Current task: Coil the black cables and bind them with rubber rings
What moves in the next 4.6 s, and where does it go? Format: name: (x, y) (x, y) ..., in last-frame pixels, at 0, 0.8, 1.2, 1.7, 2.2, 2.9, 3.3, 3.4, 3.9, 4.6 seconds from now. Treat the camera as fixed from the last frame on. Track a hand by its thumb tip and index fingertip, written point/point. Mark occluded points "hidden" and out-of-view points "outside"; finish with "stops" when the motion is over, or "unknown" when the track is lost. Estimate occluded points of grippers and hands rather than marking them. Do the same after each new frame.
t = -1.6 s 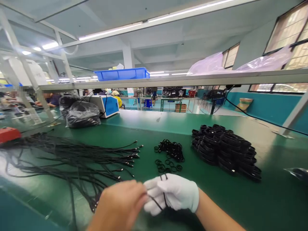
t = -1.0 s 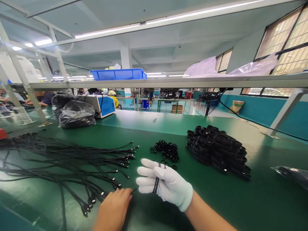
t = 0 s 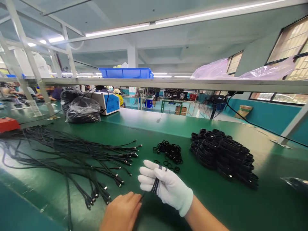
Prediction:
black cable: (156, 182) (148, 206) (152, 189) (146, 221) (148, 220) (156, 207) (155, 214) (155, 216) (151, 223) (145, 207)
right hand: (158, 173)/(150, 167) (151, 196)/(143, 191) (148, 179)/(144, 173) (137, 215)/(128, 221) (145, 212)/(133, 227) outside (152, 216)/(142, 213) (151, 215)/(143, 215) outside/(139, 228) outside/(134, 181)

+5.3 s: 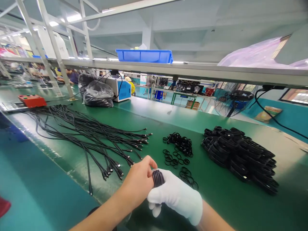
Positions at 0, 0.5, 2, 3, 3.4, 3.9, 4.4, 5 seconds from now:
black cable: (158, 180) (155, 184) (193, 156) (167, 165) (166, 174) (169, 171) (175, 175) (176, 170)
black rubber ring: hidden hidden hidden (157, 177) (167, 177) (160, 171) (162, 180) (176, 171)
left hand: (155, 176)/(156, 171) (146, 179)/(157, 178) (167, 163)/(167, 164) (152, 178)/(156, 180) (161, 185)/(170, 165) (157, 169)/(158, 173) (159, 173)/(159, 186) (166, 163)/(163, 161)
right hand: (151, 201)/(151, 197) (148, 210)/(149, 205) (186, 151)/(184, 149) (164, 177)/(164, 165) (161, 190)/(163, 160) (164, 185)/(158, 172) (176, 202)/(164, 169) (178, 188)/(163, 163)

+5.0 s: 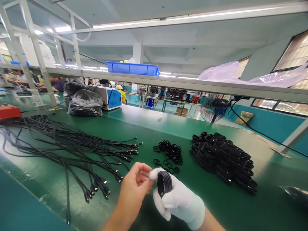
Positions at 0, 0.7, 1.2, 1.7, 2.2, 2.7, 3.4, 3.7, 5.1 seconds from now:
black cable: (164, 183) (152, 182) (151, 178) (152, 185) (150, 185) (152, 183) (150, 182) (151, 180) (152, 186)
black rubber ring: (164, 184) (152, 185) hidden hidden hidden hidden (152, 181) (150, 181) (152, 184)
left hand: (155, 176)/(152, 174) (155, 176)/(152, 173) (151, 178)/(148, 182) (145, 178)/(150, 175) (143, 180)/(152, 177) (145, 175)/(150, 171) (142, 172)/(147, 166) (144, 173)/(148, 166) (141, 176)/(146, 170)
right hand: (165, 203)/(151, 176) (144, 195)/(145, 177) (146, 192)/(146, 178) (149, 194)/(145, 181) (147, 209)/(142, 182) (151, 197)/(144, 180) (152, 183)/(144, 182) (146, 186)/(144, 178) (156, 185)/(142, 182)

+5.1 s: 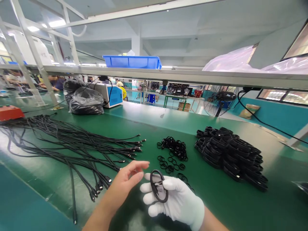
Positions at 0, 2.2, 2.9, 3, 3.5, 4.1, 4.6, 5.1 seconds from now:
black cable: hidden hidden hidden hidden hidden hidden (99, 157) (123, 182)
left hand: (146, 176)/(151, 168) (146, 175)/(148, 179) (103, 152)/(101, 147) (102, 153)/(101, 149) (104, 155)/(105, 150) (105, 161)/(106, 156) (104, 153)/(103, 149) (122, 174)/(123, 180)
right hand: (163, 186)/(147, 181) (201, 135)/(202, 127) unknown

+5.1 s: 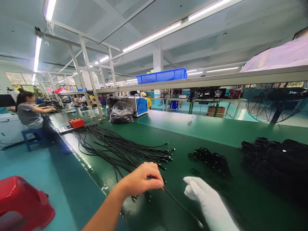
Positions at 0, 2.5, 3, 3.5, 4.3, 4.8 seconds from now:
black cable: (163, 186) (219, 200) (215, 195) (213, 200) (212, 218) (202, 204)
left hand: (162, 178)/(162, 184) (182, 172)/(182, 187) unknown
right hand: (190, 186)/(181, 184) (224, 189)/(198, 178) (210, 181)/(199, 178) (225, 193)/(201, 178) (220, 212)/(192, 197) (197, 200)/(186, 190)

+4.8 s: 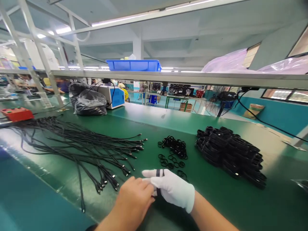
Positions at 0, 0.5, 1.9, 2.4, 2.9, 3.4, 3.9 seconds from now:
black cable: (159, 183) (157, 193) (154, 201) (159, 192) (164, 190) (164, 200) (163, 202)
left hand: (148, 194)/(150, 198) (143, 179)/(147, 186) (145, 179)/(149, 184) (156, 186)/(153, 184) (161, 191)/(159, 189) (154, 195)/(162, 196) (153, 194)/(168, 193)

